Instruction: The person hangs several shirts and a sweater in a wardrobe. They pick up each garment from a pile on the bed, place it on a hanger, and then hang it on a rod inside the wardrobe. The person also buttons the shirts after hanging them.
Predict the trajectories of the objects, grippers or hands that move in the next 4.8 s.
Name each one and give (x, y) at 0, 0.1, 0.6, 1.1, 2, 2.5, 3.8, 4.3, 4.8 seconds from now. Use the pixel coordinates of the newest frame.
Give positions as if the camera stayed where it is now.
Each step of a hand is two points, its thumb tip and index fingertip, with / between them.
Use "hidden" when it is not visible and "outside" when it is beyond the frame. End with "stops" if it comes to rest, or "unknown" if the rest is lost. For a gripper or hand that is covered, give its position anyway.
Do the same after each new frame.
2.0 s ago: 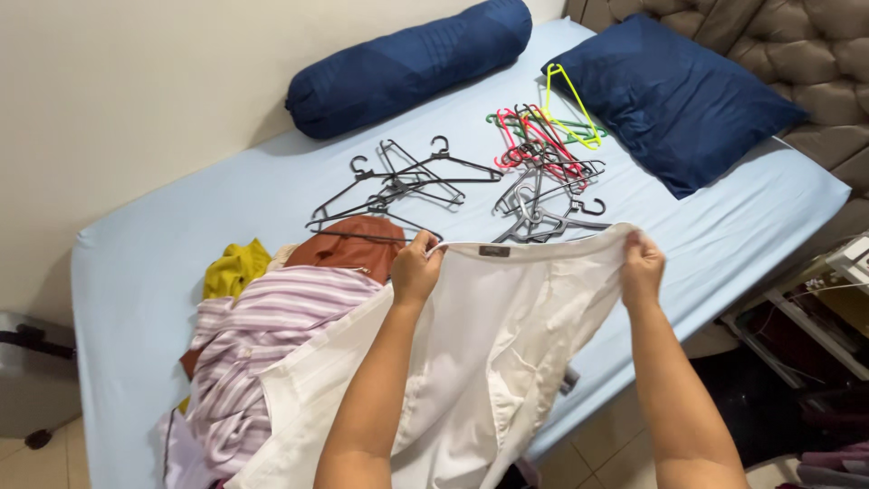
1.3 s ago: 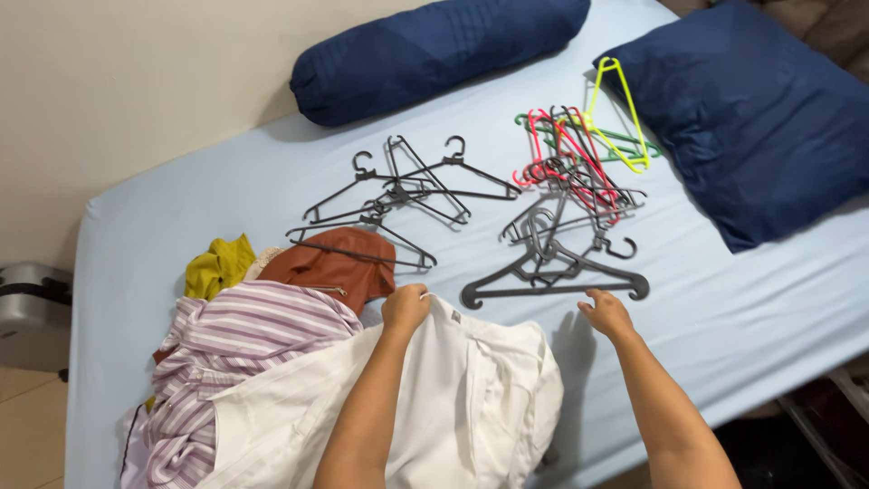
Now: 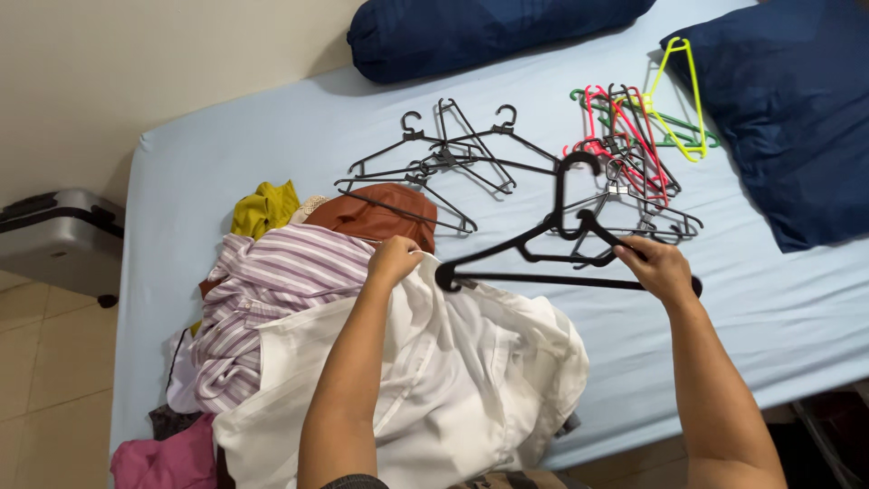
white button-up shirt: (428, 374) (431, 371) (413, 399) (404, 421) (413, 410) (381, 437) outside outside outside
thick black hanger: (563, 251) (555, 257) (465, 294) (418, 330) (424, 311) (415, 339) outside outside hidden
left hand: (420, 255)/(419, 253) (419, 252)/(418, 250) (449, 242)/(452, 239) (395, 268)/(392, 271) (396, 263)/(390, 264) (408, 294)/(401, 298) outside outside outside
right hand: (618, 252)/(622, 246) (603, 253)/(609, 243) (505, 293)/(513, 290) (539, 312)/(528, 296) (527, 295)/(551, 308) (499, 354)/(495, 343) outside outside unknown

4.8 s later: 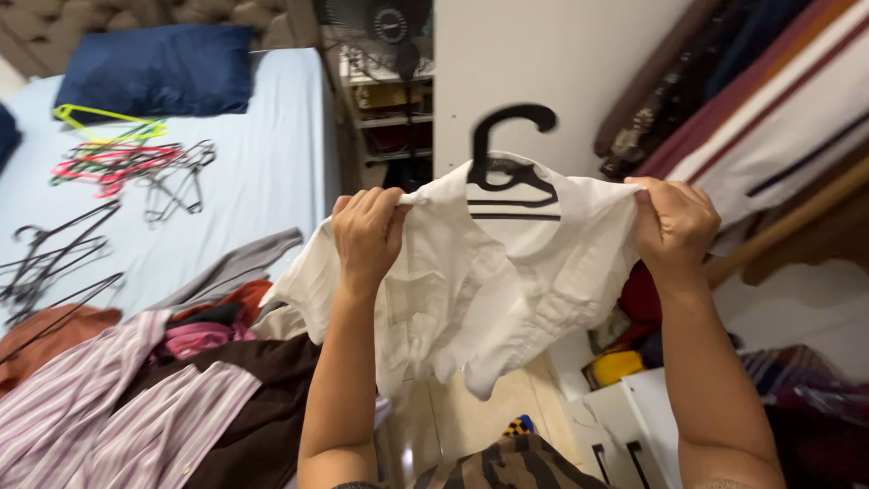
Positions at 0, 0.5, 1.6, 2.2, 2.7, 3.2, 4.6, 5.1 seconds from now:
white button-up shirt: (489, 278) (603, 269) outside outside outside outside outside outside
thick black hanger: (513, 187) (688, 176) outside outside outside outside stops
left hand: (408, 199)/(398, 198) (549, 178)/(540, 176) outside outside outside outside outside outside
right hand: (630, 184)/(626, 179) (723, 210)/(756, 218) outside outside outside outside outside outside

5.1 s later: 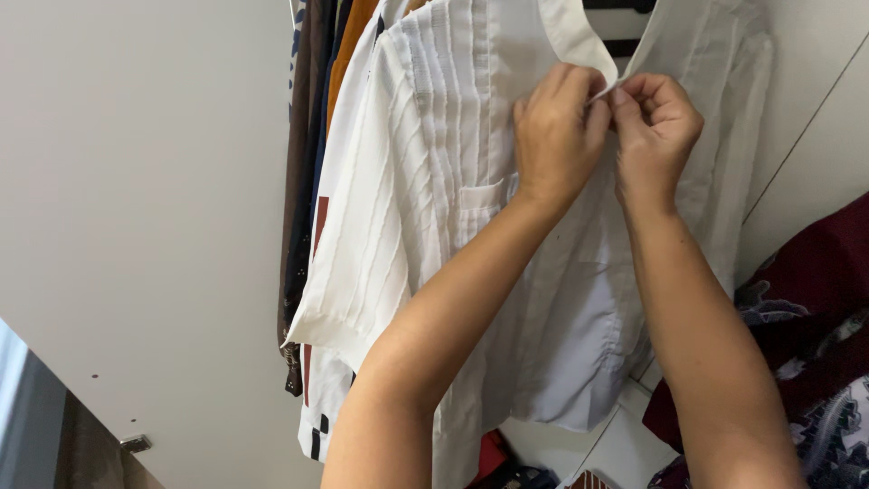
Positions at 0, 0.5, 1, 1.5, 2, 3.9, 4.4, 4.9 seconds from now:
white button-up shirt: (557, 231) (552, 225) (551, 225) (552, 228) (556, 229) (518, 262) (413, 379) outside
left hand: (604, 99)/(599, 85) (607, 80)/(603, 76) (597, 85)/(602, 78) (609, 93)/(606, 81) (609, 82)/(605, 76) (431, 107)/(422, 108) (307, 361)/(228, 312) outside
right hand: (621, 87)/(619, 90) (622, 81)/(625, 86) (621, 85)/(615, 87) (625, 79)/(622, 78) (607, 88)/(615, 74) (560, 145)/(594, 100) (408, 313)/(451, 250) outside

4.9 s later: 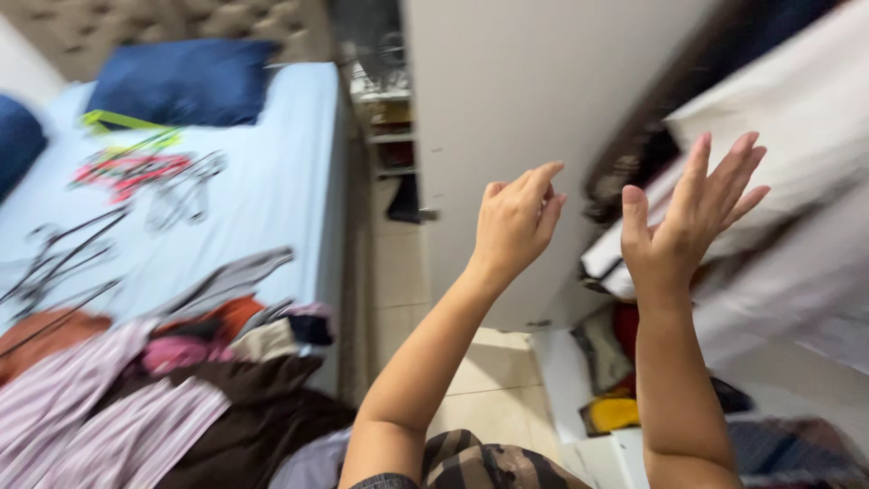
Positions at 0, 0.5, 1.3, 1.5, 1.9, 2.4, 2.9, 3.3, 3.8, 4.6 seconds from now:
purple and white striped shirt: (95, 414) (95, 414) (95, 414) (95, 414) (95, 414) outside outside outside outside outside
left hand: (561, 196)/(559, 167) (315, 314)/(310, 307) (143, 449)/(137, 453) (104, 481)/(98, 487) outside outside outside outside (73, 436)/(55, 419) (7, 390)/(0, 386)
right hand: (627, 184)/(705, 135) (363, 275)/(370, 238) (173, 372)/(157, 358) (130, 407)/(113, 395) (86, 451)/(67, 441) (77, 432)/(80, 427) (20, 423)/(27, 425) (9, 398)/outside (69, 446)/(35, 418) (26, 388)/(24, 372)

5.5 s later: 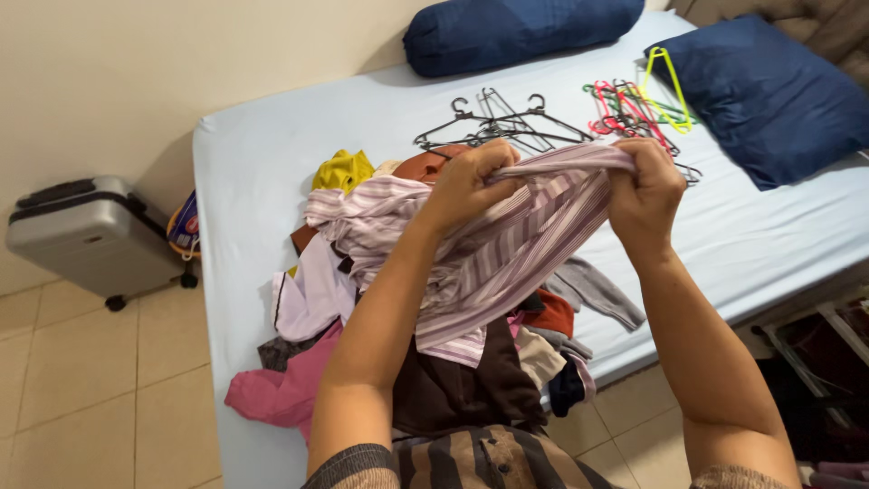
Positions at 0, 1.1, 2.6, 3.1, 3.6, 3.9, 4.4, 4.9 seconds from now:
purple and white striped shirt: (482, 238) (731, 119) (673, 207) (619, 201) (587, 252) (572, 263) (562, 268) (560, 269)
left hand: (525, 186)/(507, 183) outside (575, 126)/(569, 127) (547, 123)/(548, 127) (547, 188)/(542, 186) (549, 186)/(545, 188) (538, 203)/(535, 205) (543, 206)/(540, 209)
right hand: (618, 156)/(613, 154) outside outside (776, 135)/(780, 139) (672, 202)/(668, 204) (649, 203)/(649, 199) (648, 188)/(658, 176) (639, 189)/(648, 183)

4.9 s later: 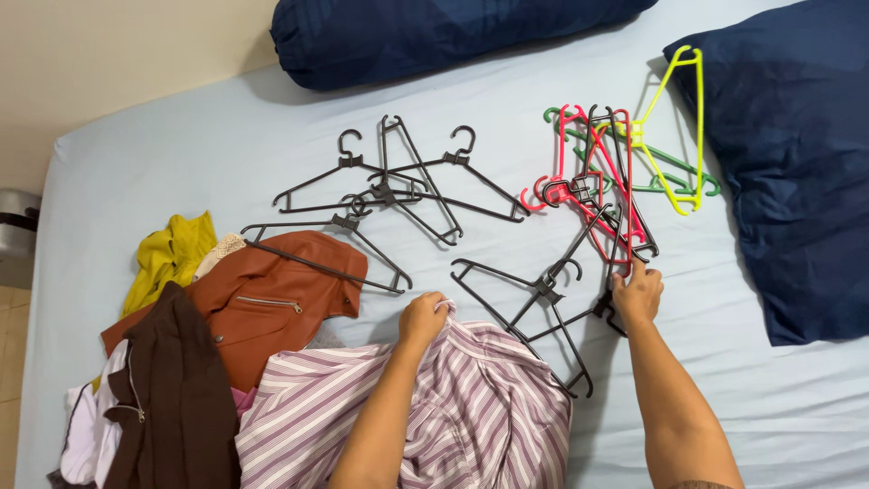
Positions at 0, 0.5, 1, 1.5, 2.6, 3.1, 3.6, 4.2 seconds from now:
purple and white striped shirt: (434, 414) (436, 414) (429, 433) (419, 434) (428, 426) (425, 419) (396, 471) (398, 451)
dark red hanger: (614, 190) (619, 186) (639, 146) (454, 300) (466, 356) (413, 425) (442, 417) (472, 450)
bright pink hanger: (574, 177) (574, 177) (547, 147) (429, 276) (444, 326) stops
neon yellow hanger: (672, 130) (672, 130) (591, 90) (437, 255) (420, 275) stops
thin black hanger: (573, 292) (573, 292) (537, 274) (401, 257) stops
thin black hanger: (607, 187) (607, 187) (573, 124) (480, 341) (467, 340) stops
left hand: (445, 305)/(445, 304) (446, 308)/(446, 305) (427, 314)/(426, 305) (417, 319)/(416, 323) (476, 265)/(493, 267) (454, 300)/(458, 306) (416, 387)/(428, 382) (383, 328)/(379, 319)
right hand: (613, 273)/(632, 263) (639, 242)/(632, 242) (733, 229)/(718, 220) (567, 305)/(564, 298) (561, 400)/(562, 395) (471, 410)/(447, 397) (505, 344)/(518, 342) (503, 394)/(525, 413)

